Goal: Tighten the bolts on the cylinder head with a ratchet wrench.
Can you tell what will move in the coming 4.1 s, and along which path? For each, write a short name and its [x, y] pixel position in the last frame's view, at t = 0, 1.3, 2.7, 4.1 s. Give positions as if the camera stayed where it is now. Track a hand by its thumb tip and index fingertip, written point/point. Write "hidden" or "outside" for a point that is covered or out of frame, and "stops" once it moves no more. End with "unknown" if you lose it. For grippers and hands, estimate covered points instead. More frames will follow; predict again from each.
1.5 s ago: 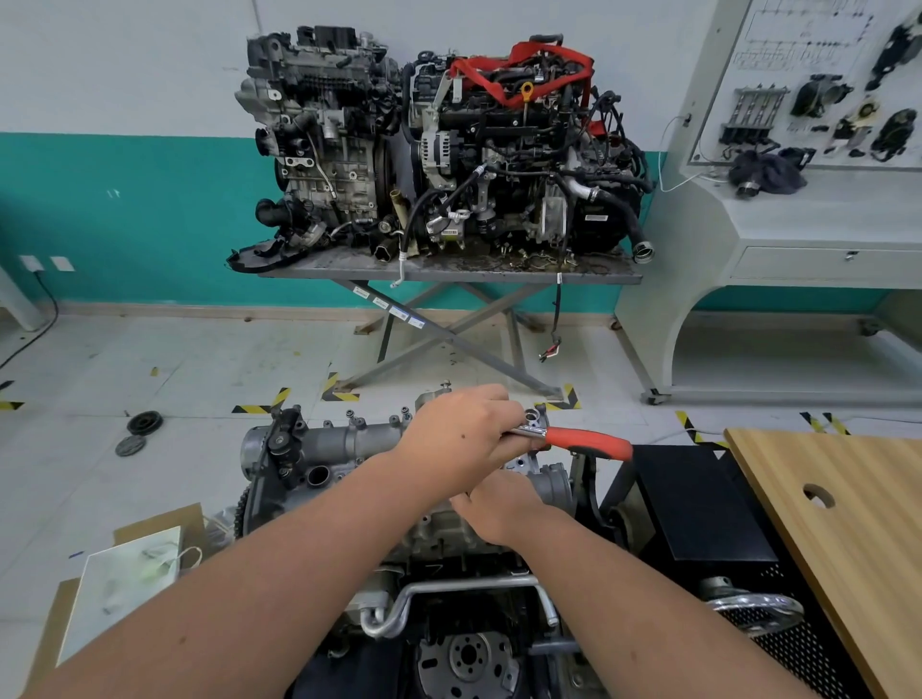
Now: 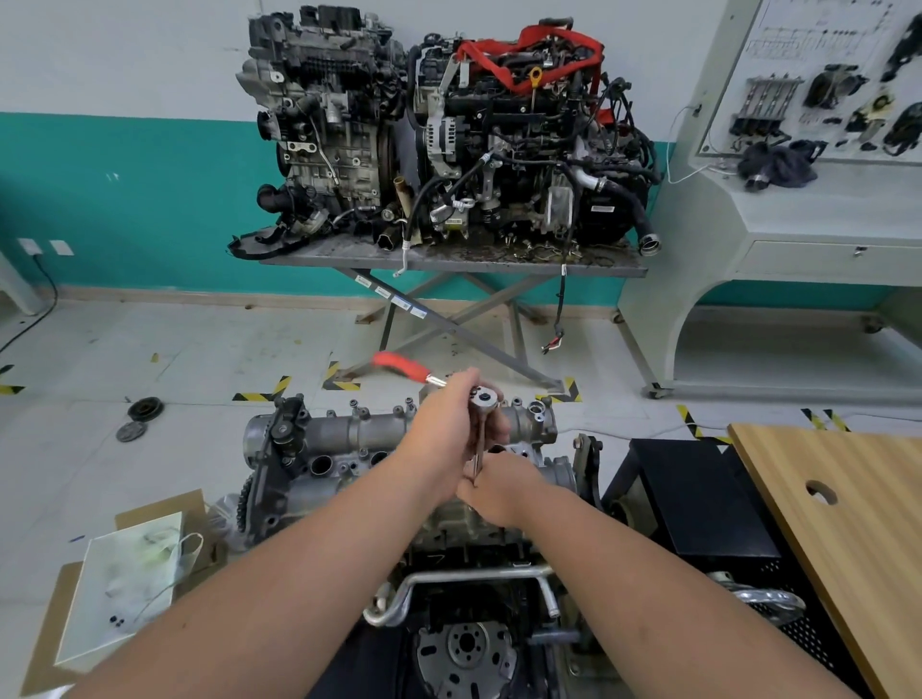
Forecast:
red-handled ratchet wrench with extension: [436, 382] [436, 412] [458, 420] [447, 409]
left hand: [478, 377]/[499, 399] [471, 358]/[516, 392] [484, 380]/[506, 362] [465, 359]/[504, 365]

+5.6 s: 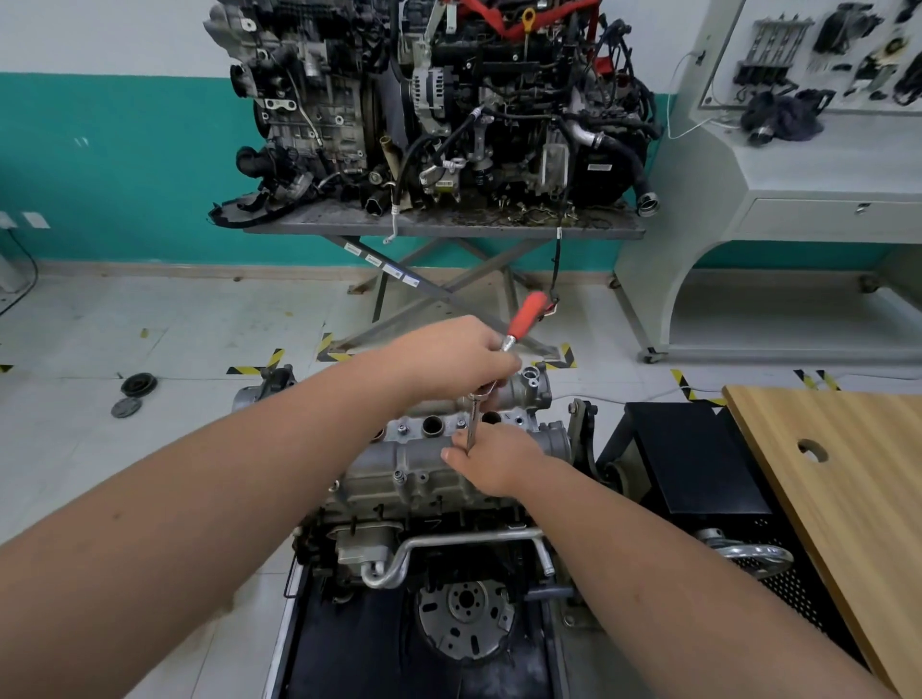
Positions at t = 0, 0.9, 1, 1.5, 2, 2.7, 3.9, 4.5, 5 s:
red-handled ratchet wrench with extension: [509, 343] [420, 342] [426, 340] [459, 336] [463, 418] [460, 331] [501, 419] [445, 347] [540, 367]
left hand: [516, 354]/[498, 386] [438, 327]/[458, 347] [447, 329]/[465, 351] [479, 346]/[484, 370] [508, 389]/[502, 373] [480, 332]/[493, 362] [530, 404]/[510, 369] [486, 340]/[511, 365] [530, 371]/[500, 390]
right hand: [446, 448]/[467, 466] [445, 444]/[466, 462] [445, 445]/[469, 465] [445, 449]/[468, 464] [460, 438]/[461, 450] [450, 444]/[467, 466] [481, 420]/[477, 417] [455, 443]/[464, 468] [452, 442]/[465, 462]

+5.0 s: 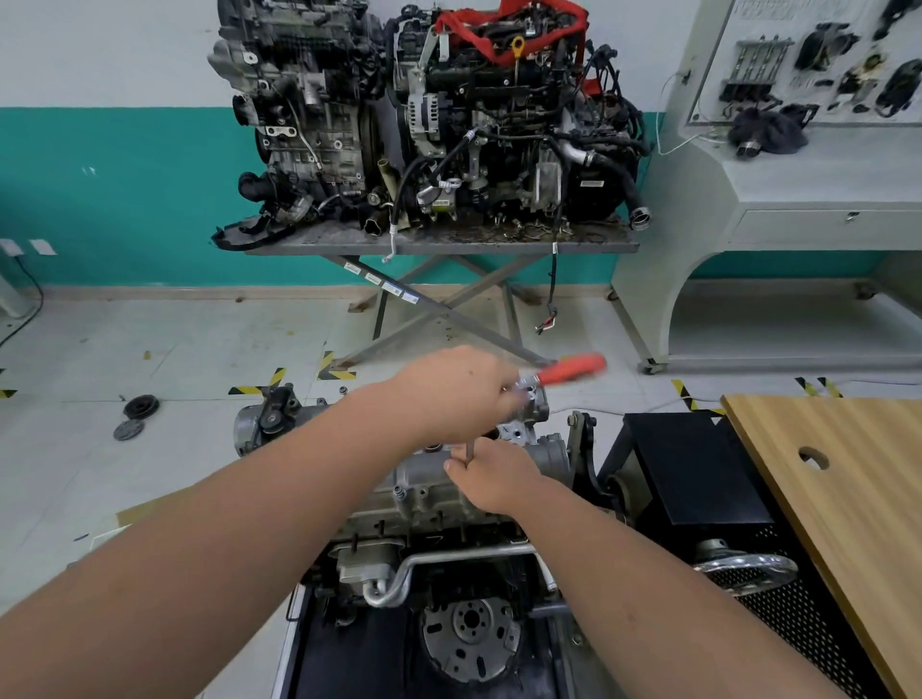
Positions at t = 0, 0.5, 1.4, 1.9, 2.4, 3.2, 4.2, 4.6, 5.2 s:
red-handled ratchet wrench with extension: [534, 380] [441, 403] [470, 354] [524, 426] [487, 433] [438, 349] [521, 407] [486, 384] [432, 350]
left hand: [524, 384]/[495, 403] [472, 354]/[490, 334] [477, 378]/[486, 393] [507, 415]/[472, 414] [516, 411]/[490, 388] [457, 353]/[476, 374] [521, 403]/[470, 403] unknown
right hand: [451, 456]/[465, 477] [457, 453]/[467, 466] [447, 458]/[467, 475] [455, 452]/[464, 474] [466, 453]/[465, 446] [446, 458]/[467, 479] [456, 459]/[463, 476] unknown

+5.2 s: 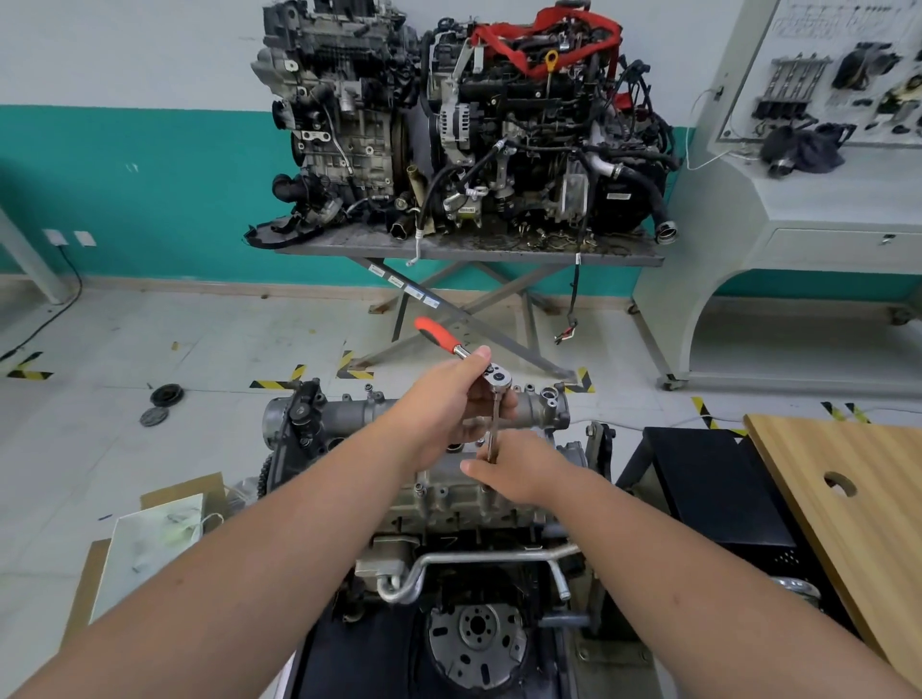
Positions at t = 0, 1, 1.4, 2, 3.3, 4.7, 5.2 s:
red-handled ratchet wrench with extension: [461, 352] [410, 335] [384, 350] [382, 354] [490, 414] [475, 372] [454, 440]
left hand: [487, 349]/[498, 383] [433, 334]/[444, 370] [402, 348]/[415, 381] [401, 371]/[420, 375] [444, 397]/[462, 397] [466, 380]/[441, 399] [498, 426]/[442, 415]
right hand: [464, 460]/[497, 480] [408, 458]/[432, 486] [400, 468]/[420, 491] [403, 471]/[406, 481] [419, 471]/[417, 497] [413, 472]/[428, 477] unknown

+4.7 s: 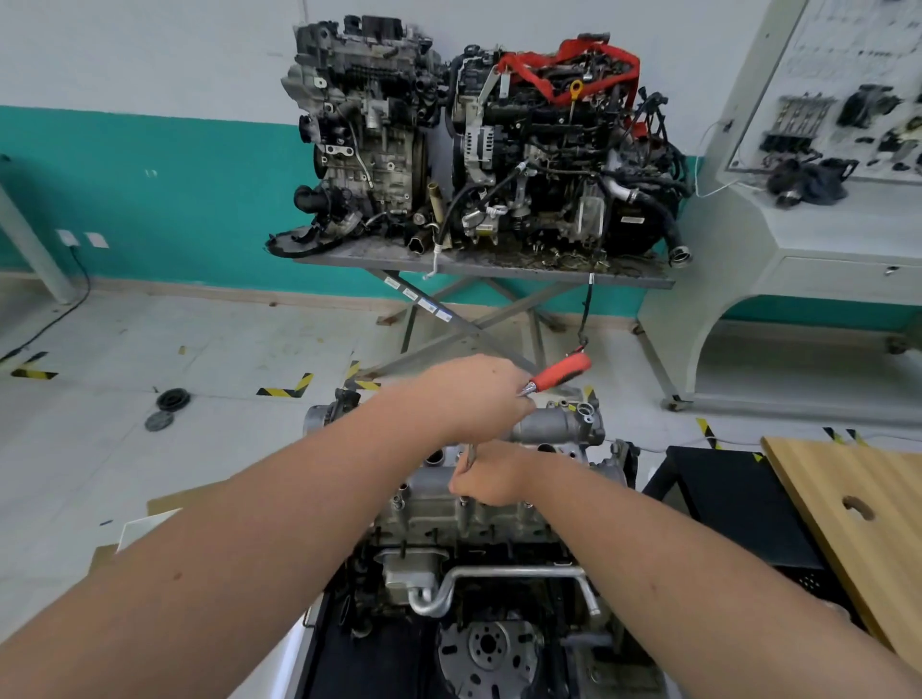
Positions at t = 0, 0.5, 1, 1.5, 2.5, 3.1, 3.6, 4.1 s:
red-handled ratchet wrench with extension: [532, 386] [525, 452] [426, 381] [519, 373] [397, 397] [504, 418] [412, 381] [507, 413]
left hand: [528, 393]/[505, 411] [572, 439]/[507, 427] [471, 358]/[502, 386] [504, 359]/[505, 426] [471, 469]/[464, 501] [470, 478]/[462, 500] [472, 477]/[472, 491] [471, 475]/[475, 491]

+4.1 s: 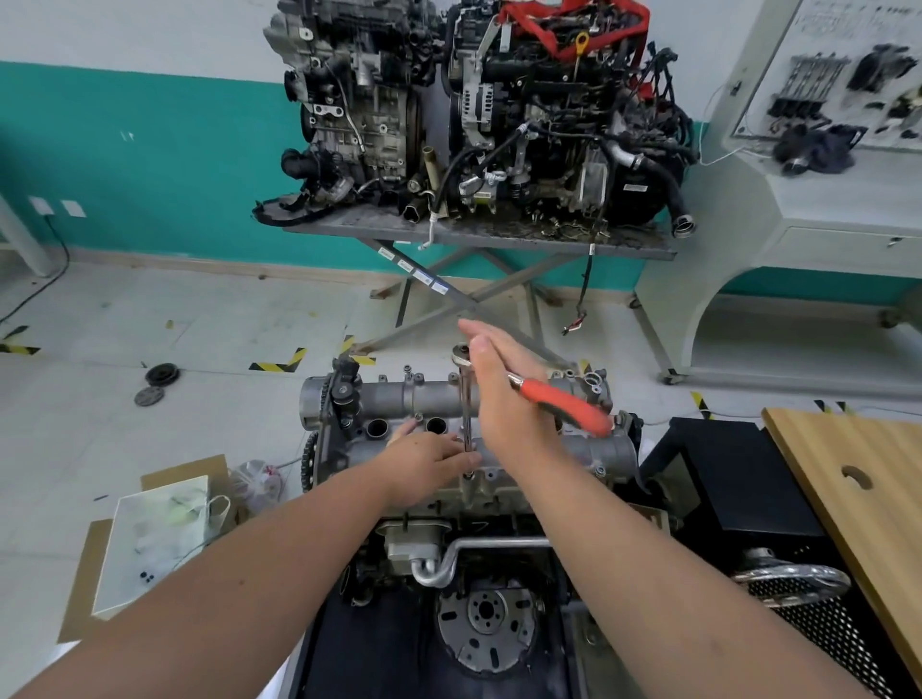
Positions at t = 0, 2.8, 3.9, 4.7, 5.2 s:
red-handled ratchet wrench with extension: [517, 382] [441, 400] [536, 364] [417, 360] [530, 352]
right hand: [474, 339]/[449, 319] [454, 378]/[438, 341] [486, 329]/[469, 316] [436, 357]/[444, 345] [457, 351]/[479, 354]

